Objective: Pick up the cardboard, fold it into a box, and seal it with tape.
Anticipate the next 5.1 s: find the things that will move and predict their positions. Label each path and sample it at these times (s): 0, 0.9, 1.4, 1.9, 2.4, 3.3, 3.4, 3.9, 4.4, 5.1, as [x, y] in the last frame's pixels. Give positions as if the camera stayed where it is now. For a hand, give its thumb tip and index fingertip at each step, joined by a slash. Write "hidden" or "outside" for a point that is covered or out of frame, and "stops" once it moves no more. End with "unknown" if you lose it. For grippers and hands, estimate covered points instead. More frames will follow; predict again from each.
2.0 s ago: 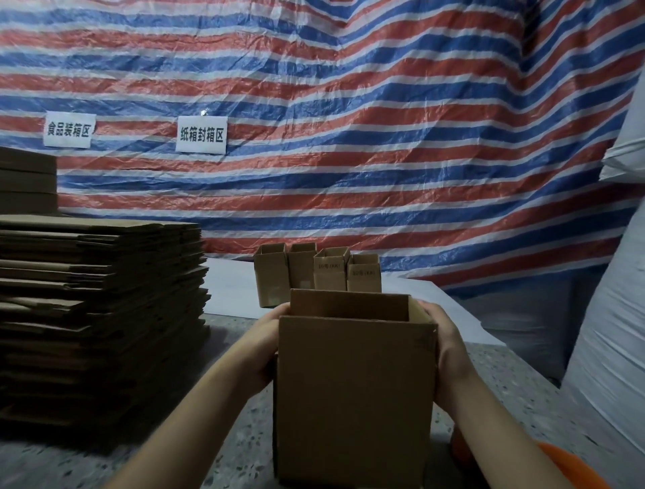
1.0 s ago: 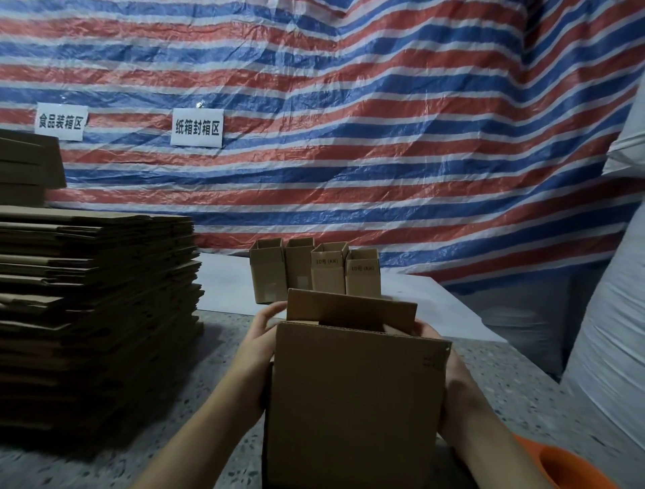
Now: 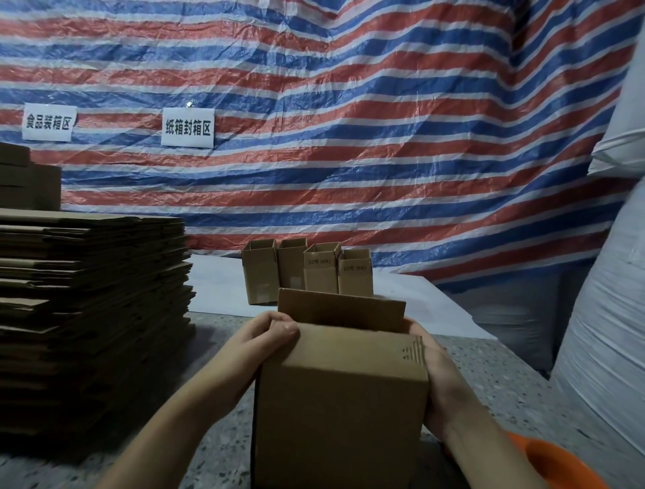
brown cardboard box: [341, 398] [341, 406] [340, 410] [340, 418] [341, 425] [340, 431] [340, 431] [338, 421] [337, 423] [341, 411]
orange and blue tape dispenser: [549, 466] [549, 466] [549, 466] [549, 466] [549, 466] [523, 473] [513, 440] [437, 263] [402, 291] [403, 287]
left hand: [307, 324]/[301, 326] [302, 333]/[293, 315] [294, 331]/[289, 334] [362, 314]/[364, 289] [395, 375]/[385, 325] [388, 356]/[382, 327] [376, 351]/[381, 326] [362, 349]/[356, 291] [342, 307]/[345, 294] [352, 214]/[354, 229]
right hand: [391, 336]/[373, 317] [390, 346]/[384, 329] [389, 345]/[385, 348] [388, 343]/[382, 345] [407, 325]/[392, 341] [479, 458]/[527, 481] [480, 422]/[513, 447] [461, 214]/[419, 238] [413, 245]/[384, 278] [400, 238]/[380, 268]

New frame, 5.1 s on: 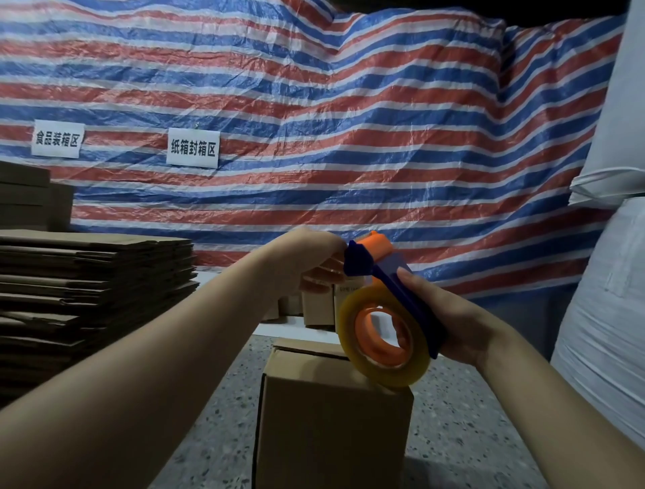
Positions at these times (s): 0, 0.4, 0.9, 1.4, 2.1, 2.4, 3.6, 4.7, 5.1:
orange and blue tape dispenser: [390, 313] [388, 310] [397, 314] [397, 319] [376, 317] [368, 318] [359, 328] [351, 331] [353, 331]
left hand: [349, 246]/[350, 258] [346, 241]/[338, 247] [312, 245]/[316, 259] [307, 299]/[303, 294] [289, 308]/[295, 312] [263, 293]/[274, 310] [273, 334]/[269, 351] [279, 344]/[266, 374] [271, 335]/[277, 316]
right hand: [389, 270]/[372, 294] [384, 268]/[369, 295] [384, 269]/[382, 299] [381, 275]/[379, 297] [353, 278]/[360, 302] [346, 274]/[354, 294] [322, 295]/[345, 310] [308, 302]/[334, 312] [307, 303]/[332, 313]

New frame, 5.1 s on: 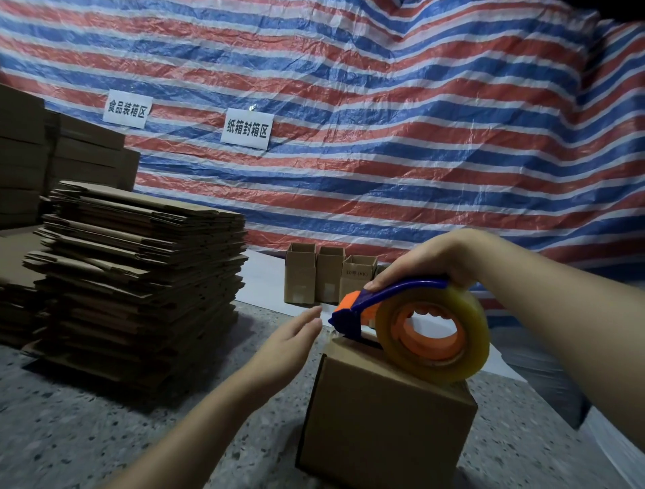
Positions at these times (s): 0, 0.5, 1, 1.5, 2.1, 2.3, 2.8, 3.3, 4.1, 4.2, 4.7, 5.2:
orange and blue tape dispenser: [421, 328] [419, 325] [486, 341] [483, 343] [535, 367] [532, 377] [536, 388] [569, 409] [612, 420] [600, 418] [606, 429] [613, 472]
left hand: [322, 318]/[327, 300] [363, 359]/[356, 324] [361, 363]/[350, 321] [411, 386]/[390, 322] [401, 391]/[379, 322] [405, 396]/[379, 326] [451, 421]/[412, 346] [451, 417]/[432, 336] [495, 424]/[473, 350] [495, 423]/[479, 355] [498, 429]/[474, 370] [503, 431]/[472, 376]
right hand: [367, 291]/[387, 306] [365, 292]/[384, 302] [429, 301]/[446, 317] [417, 309]/[434, 320] [479, 330]/[488, 346] [468, 337]/[478, 348] [485, 346]/[486, 356] [515, 374]/[520, 392] [553, 390]/[566, 409] [531, 392]/[550, 403] [508, 404]/[562, 391] [533, 451]/[574, 436]

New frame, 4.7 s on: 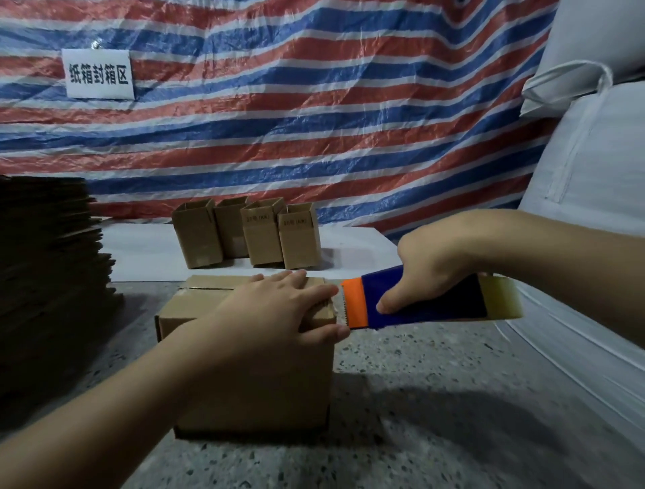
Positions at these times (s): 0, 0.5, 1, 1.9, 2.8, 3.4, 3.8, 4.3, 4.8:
brown cardboard box: [252, 363] [250, 366] [252, 363] [254, 362] [254, 360] [259, 358] [255, 309] [257, 292] [261, 330]
orange and blue tape dispenser: [433, 299] [445, 331] [412, 347] [414, 371] [436, 368] stops
left hand: [347, 331]/[343, 281] [351, 332]/[342, 287] [351, 327]/[341, 286] [350, 329]/[340, 285] [347, 334]/[335, 256] [204, 244]/[183, 282] [172, 224]/[208, 284] [211, 290]/[198, 255] [226, 348]/[204, 306]
right hand: [373, 303]/[416, 277] [402, 338]/[433, 313] [381, 347]/[416, 348] [384, 329]/[422, 354] [332, 285]/[316, 296] [328, 266]/[313, 307] [339, 234]/[296, 277] [293, 299]/[317, 254] [290, 352]/[329, 288]

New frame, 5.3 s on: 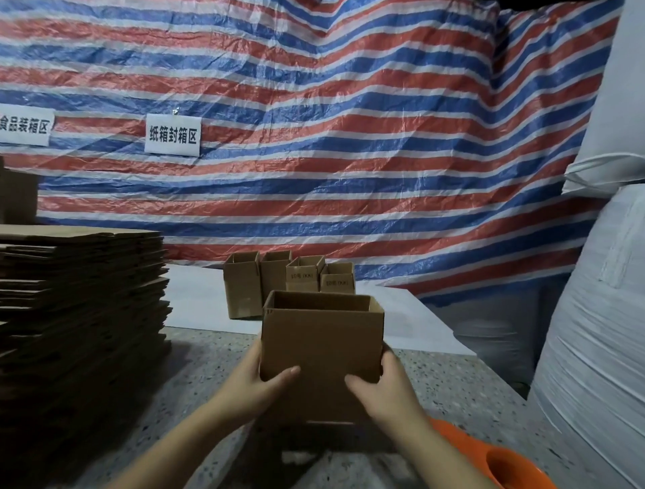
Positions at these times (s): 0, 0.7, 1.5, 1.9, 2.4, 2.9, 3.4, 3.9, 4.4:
brown cardboard box: [321, 358] [359, 325] [380, 309] [374, 302] stops
brown cardboard box blank: [63, 231] [63, 231] [63, 231] [63, 231] [63, 231] [63, 231] [63, 231] [63, 231] [4, 227]
left hand: [302, 366]/[285, 328] [355, 337]/[322, 310] [381, 325]/[371, 310] [371, 316]/[364, 308] [359, 314]/[361, 311] [298, 338]/[306, 333] [228, 481]/[244, 466] [153, 244]/[142, 225] [94, 241]/[66, 220]
right hand: [344, 373]/[364, 348] [371, 326]/[384, 319] [387, 308]/[391, 313] [385, 310]/[389, 320] [389, 304]/[395, 315] [379, 327]/[366, 348] [335, 443]/[312, 458] [288, 393]/[269, 405] [213, 296]/[203, 288]

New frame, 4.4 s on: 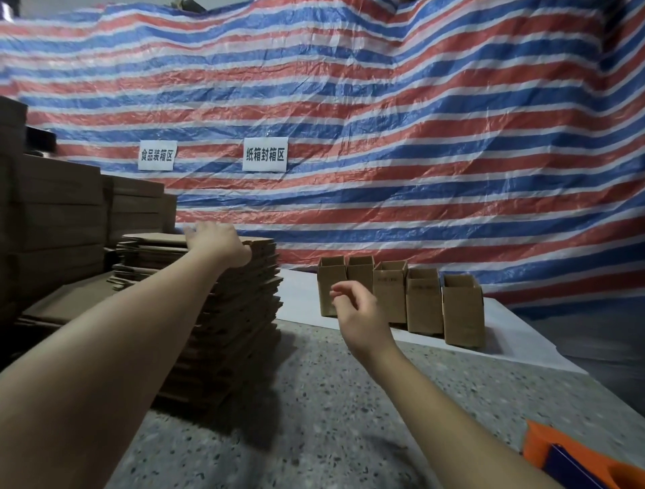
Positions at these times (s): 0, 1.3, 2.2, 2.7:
brown cardboard box blank: [192, 238] [348, 226] [406, 417] [404, 420]
left hand: [243, 248]/[223, 232] [317, 150]/[310, 155] [357, 318]/[357, 336] [361, 321]/[362, 332]
right hand: [337, 292]/[329, 286] [448, 167]/[437, 192] [488, 329]/[504, 338] [482, 335]/[489, 338]

